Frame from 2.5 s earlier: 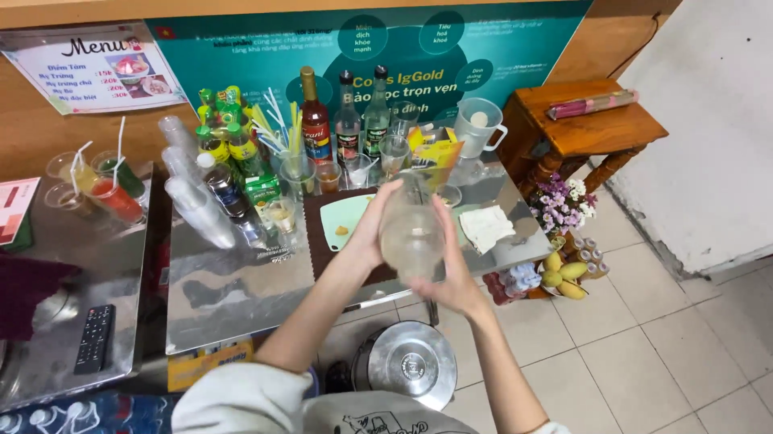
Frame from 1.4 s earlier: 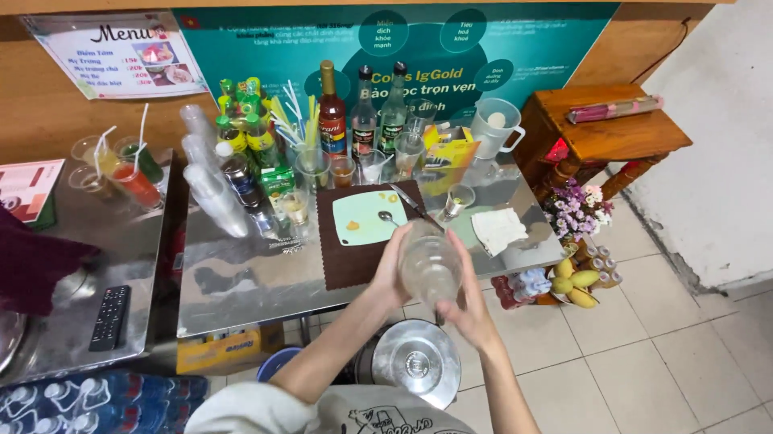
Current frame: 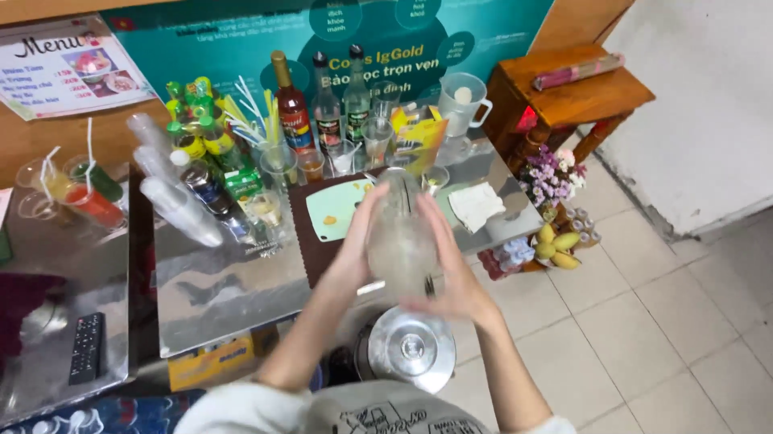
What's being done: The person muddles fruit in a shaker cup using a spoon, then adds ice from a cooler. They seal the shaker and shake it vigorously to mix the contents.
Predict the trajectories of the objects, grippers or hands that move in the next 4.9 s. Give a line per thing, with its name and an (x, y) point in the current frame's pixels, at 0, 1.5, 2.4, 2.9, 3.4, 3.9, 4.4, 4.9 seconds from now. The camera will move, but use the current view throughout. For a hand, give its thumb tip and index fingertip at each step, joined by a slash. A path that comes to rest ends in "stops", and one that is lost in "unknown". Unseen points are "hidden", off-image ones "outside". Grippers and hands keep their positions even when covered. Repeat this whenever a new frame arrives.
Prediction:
clear plastic cocktail shaker: (402, 239) (430, 233) (421, 230) (416, 227) (426, 224) (510, 185) (482, 216) (530, 188)
left hand: (398, 176)/(398, 190) (385, 223)/(426, 248) (375, 176)/(382, 168) (385, 219)/(412, 244) (387, 231)/(409, 249) (288, 221)/(315, 202) (332, 229)/(358, 234) (349, 232)/(375, 240)
right hand: (391, 309)/(417, 200) (405, 259)/(485, 175) (466, 294)/(491, 206) (429, 220)/(452, 180) (388, 256)/(469, 175) (462, 209)/(558, 166) (492, 183)/(604, 164) (468, 223)/(577, 183)

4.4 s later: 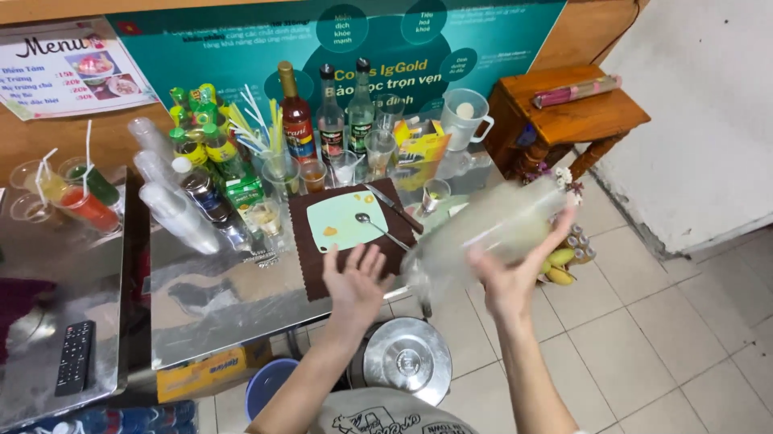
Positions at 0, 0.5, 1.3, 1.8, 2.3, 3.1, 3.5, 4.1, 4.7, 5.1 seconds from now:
clear plastic cocktail shaker: (489, 235) (539, 209) (520, 258) (514, 254) (489, 225) (443, 248) (477, 227) (453, 233) (475, 175) (463, 195)
left hand: (336, 242)/(360, 246) (352, 245)/(377, 253) (341, 219)/(392, 196) (345, 224)/(393, 203) (360, 231)/(398, 224) (379, 241)/(400, 236) (381, 243)/(400, 240) (394, 248)/(404, 250) (385, 248)/(404, 248) (383, 249)/(400, 249)
right hand: (501, 203)/(611, 189) (476, 242)/(585, 206) (493, 294)/(628, 239) (493, 281)/(615, 240) (470, 217)/(589, 198) (426, 251)/(524, 200) (437, 236)/(526, 200) (437, 232)/(536, 192) (428, 198)/(527, 136) (436, 207)/(526, 135)

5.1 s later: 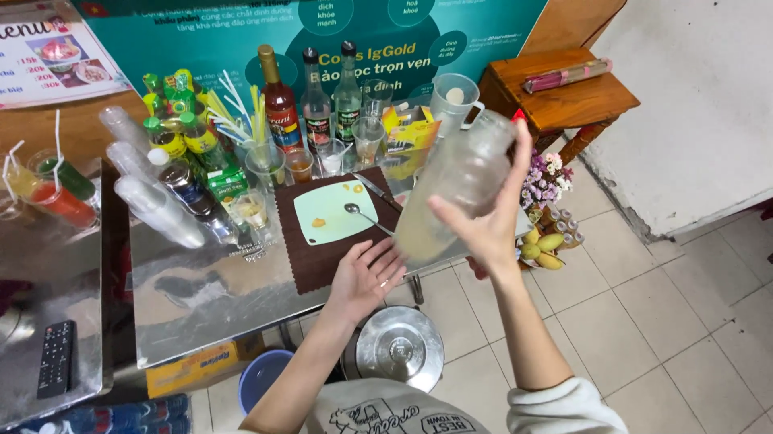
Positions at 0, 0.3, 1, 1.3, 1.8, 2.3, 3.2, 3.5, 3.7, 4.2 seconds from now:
clear plastic cocktail shaker: (453, 187) (505, 193) (449, 206) (436, 181) (417, 189) (382, 185) (444, 168) (474, 182) (457, 194) (418, 210)
left hand: (372, 242)/(390, 241) (396, 263)/(392, 234) (379, 261)/(386, 241) (369, 248)/(368, 234) (331, 225)/(328, 241) (309, 226)/(309, 235) (367, 228)/(371, 231) (375, 213)/(373, 228) (375, 221)/(370, 240) (360, 246)/(373, 244)
right hand: (425, 200)/(518, 124) (465, 211)/(589, 142) (424, 233)/(485, 178) (403, 201)/(461, 151) (389, 207)/(445, 173) (358, 183)/(428, 153) (438, 183)/(462, 145) (469, 200)/(501, 180) (456, 203)/(480, 170) (403, 224)/(431, 184)

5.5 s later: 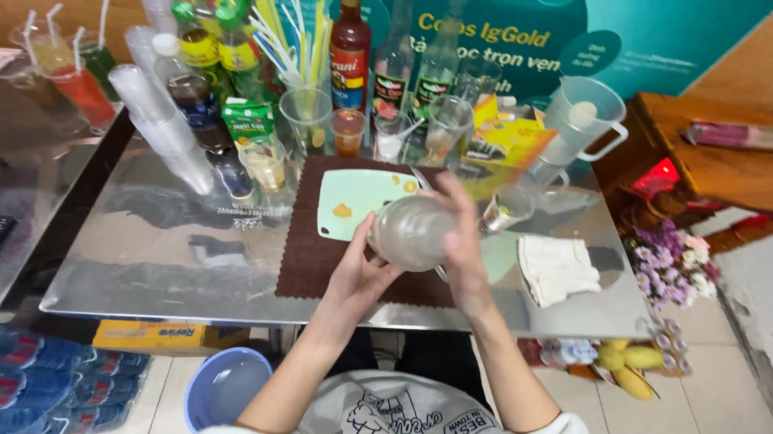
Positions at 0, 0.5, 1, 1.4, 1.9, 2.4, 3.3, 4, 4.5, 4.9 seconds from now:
clear plastic cocktail shaker: (413, 233) (428, 196) (432, 217) (428, 196) (431, 217) (426, 207) (426, 201) (428, 197) (433, 222) (428, 197)
left hand: (376, 210)/(386, 217) (396, 160)/(418, 174) (397, 172)/(420, 165) (417, 162)/(419, 157) (430, 169)/(421, 147) (423, 158)/(410, 152) (426, 168)/(422, 180) (429, 151)/(413, 138) (431, 158)/(418, 123) (420, 152)/(410, 134)
right hand: (455, 240)/(448, 168) (447, 217)/(450, 146) (445, 281)/(461, 165) (433, 248)/(443, 161) (434, 290)/(448, 175) (431, 266)/(442, 165) (431, 264)/(440, 169) (426, 269)/(452, 162) (423, 313)/(461, 179) (439, 252)/(461, 158)

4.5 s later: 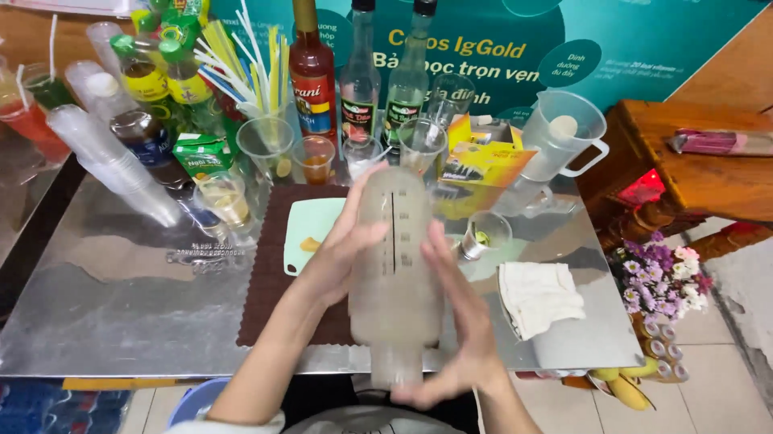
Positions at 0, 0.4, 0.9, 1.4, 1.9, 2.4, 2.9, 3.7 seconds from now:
clear plastic cocktail shaker: (395, 275) (391, 246) (405, 292) (395, 251) (405, 304) (393, 257) (405, 294) (397, 242)
left hand: (390, 206)/(383, 159) (381, 197)/(375, 171) (392, 222)/(385, 180) (388, 211)/(394, 200) (390, 244)/(385, 202) (383, 216)/(378, 196) (397, 239)/(394, 198) (366, 219)/(395, 225)
right hand: (382, 384)/(422, 230) (396, 318)/(422, 206) (408, 392)/(443, 244) (397, 317)/(431, 218) (412, 412)/(427, 262) (404, 345)/(418, 222) (415, 339)/(422, 251) (378, 282)/(425, 191)

